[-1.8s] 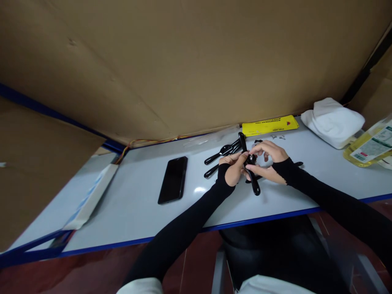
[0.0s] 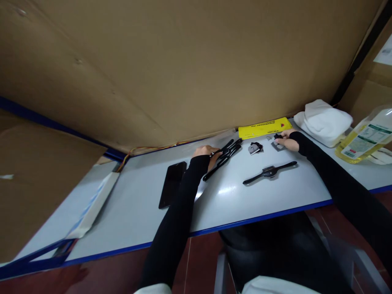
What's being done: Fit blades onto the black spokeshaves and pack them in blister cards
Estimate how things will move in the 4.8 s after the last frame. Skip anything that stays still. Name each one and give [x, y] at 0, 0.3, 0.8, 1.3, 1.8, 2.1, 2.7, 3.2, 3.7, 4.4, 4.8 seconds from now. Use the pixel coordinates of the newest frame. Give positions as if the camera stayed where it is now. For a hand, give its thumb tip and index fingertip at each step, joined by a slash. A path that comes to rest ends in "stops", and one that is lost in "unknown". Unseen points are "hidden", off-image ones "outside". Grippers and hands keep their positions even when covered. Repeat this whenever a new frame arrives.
black spokeshave: [222, 153] [222, 154] [216, 161] stops
black spokeshave: [269, 172] [269, 172] [269, 172] [264, 165] [244, 149] [245, 160] [249, 165] [251, 167] [253, 167] [250, 163] [248, 163]
steel spokeshave blade: [277, 145] [262, 150] [264, 151] [263, 151] hidden hidden hidden hidden hidden hidden hidden
left hand: [221, 153]/[222, 154] [222, 155]/[223, 153] [245, 162]/[242, 155] [253, 166]/[256, 167] [236, 148]/[237, 150] [246, 153]/[249, 153] [253, 158]/[249, 155] [253, 159]/[248, 157] [255, 159]/[250, 158] [252, 157]/[244, 157] [249, 156]/[241, 156]
right hand: [273, 142]/[281, 142] [259, 148]/[263, 146] [262, 148]/[265, 145] [264, 138]/[266, 138] [253, 153]/[257, 158] [245, 164]/[255, 169] [250, 163]/[250, 161] [252, 164]/[254, 168] [251, 162]/[251, 159] [248, 169]/[251, 167] [249, 170]/[249, 161]

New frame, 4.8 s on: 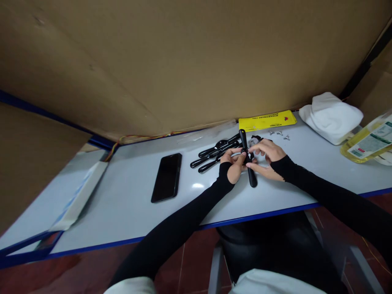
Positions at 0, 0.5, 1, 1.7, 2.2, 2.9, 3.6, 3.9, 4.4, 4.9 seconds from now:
right hand: [249, 165]/[250, 157] [250, 165]/[255, 164] [251, 165]/[254, 159] [252, 161]/[254, 153] [252, 164]/[254, 161] [251, 167]/[246, 154] [251, 166]/[258, 165] [252, 167]/[253, 166] [253, 162]/[259, 160] [253, 167]/[247, 154]

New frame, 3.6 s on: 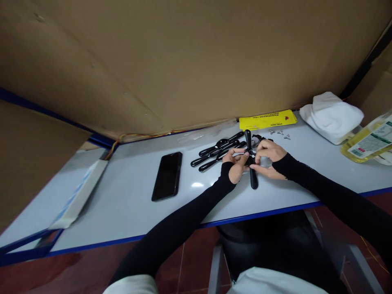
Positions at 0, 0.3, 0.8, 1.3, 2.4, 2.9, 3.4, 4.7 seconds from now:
right hand: [252, 165]/[259, 164] [252, 166]/[254, 165] [254, 161]/[260, 160] [254, 166]/[247, 154] [254, 164]/[260, 165] [253, 162]/[254, 156] [251, 163]/[249, 156] [256, 153]/[248, 157]

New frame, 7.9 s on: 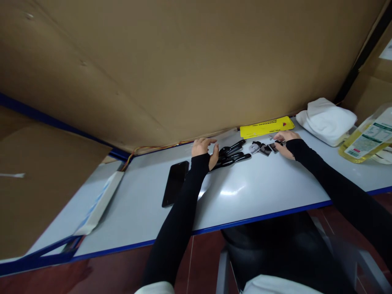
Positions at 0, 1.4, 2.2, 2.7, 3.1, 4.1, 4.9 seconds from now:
black spokeshave: [222, 151] [224, 151] [220, 143] [252, 160] [252, 164] [246, 161] [242, 159]
steel spokeshave blade: [274, 147] [271, 148] [257, 137] [255, 156] [251, 161] [247, 159] [244, 157]
left hand: [216, 145]/[216, 143] [225, 158]/[223, 155] [223, 139]/[218, 143] [255, 161]/[250, 150] [257, 162]/[251, 153] [248, 156]/[248, 155] [244, 152]/[243, 154]
right hand: [276, 144]/[273, 141] [275, 152]/[271, 144] [256, 136]/[258, 134] [254, 158]/[256, 151] [252, 163]/[249, 156] [248, 165]/[251, 160] [269, 148]/[267, 141]

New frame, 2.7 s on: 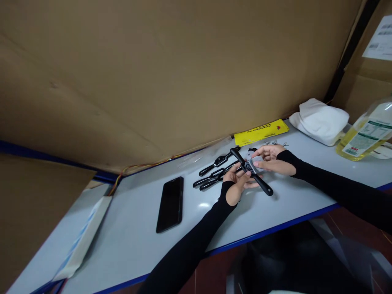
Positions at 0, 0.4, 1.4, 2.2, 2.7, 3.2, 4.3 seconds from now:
black spokeshave: [250, 170] [251, 173] [244, 172] [240, 170] [243, 170] [251, 177] [245, 173]
steel spokeshave blade: [252, 165] [249, 170] [245, 169] [242, 167] [244, 169] [253, 177] [247, 170]
black blade cap: hidden hidden [254, 151] [254, 151] [254, 152] [250, 170] [246, 171]
left hand: [253, 171]/[247, 158] [256, 172]/[248, 161] [246, 166]/[245, 164] [240, 162]/[240, 163] [243, 164]/[243, 164] [252, 171]/[252, 170] [246, 165]/[242, 165]
right hand: [252, 167]/[253, 159] [251, 172]/[247, 165] [246, 175]/[249, 169] [266, 153]/[263, 147] [260, 154]/[260, 154] [255, 172]/[254, 172] [248, 174]/[245, 169]

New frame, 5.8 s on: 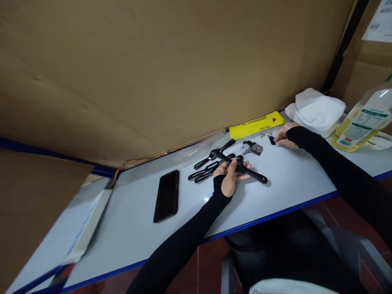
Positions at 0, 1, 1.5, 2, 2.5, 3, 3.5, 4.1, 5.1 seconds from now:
left hand: [239, 157]/[238, 160] [242, 160]/[240, 161] [242, 160]/[239, 161] [245, 161]/[243, 161] [241, 159]/[239, 160] [239, 159]/[237, 159] [240, 159]/[238, 159] [241, 160]/[240, 160] [237, 157]/[236, 158]
right hand: [276, 145]/[275, 144] [242, 164]/[238, 167] [241, 166]/[237, 162] [237, 168]/[246, 162] [238, 163]/[251, 170] [242, 167]/[248, 170] [240, 166]/[250, 171] [236, 177]/[249, 172] [242, 174]/[245, 166]

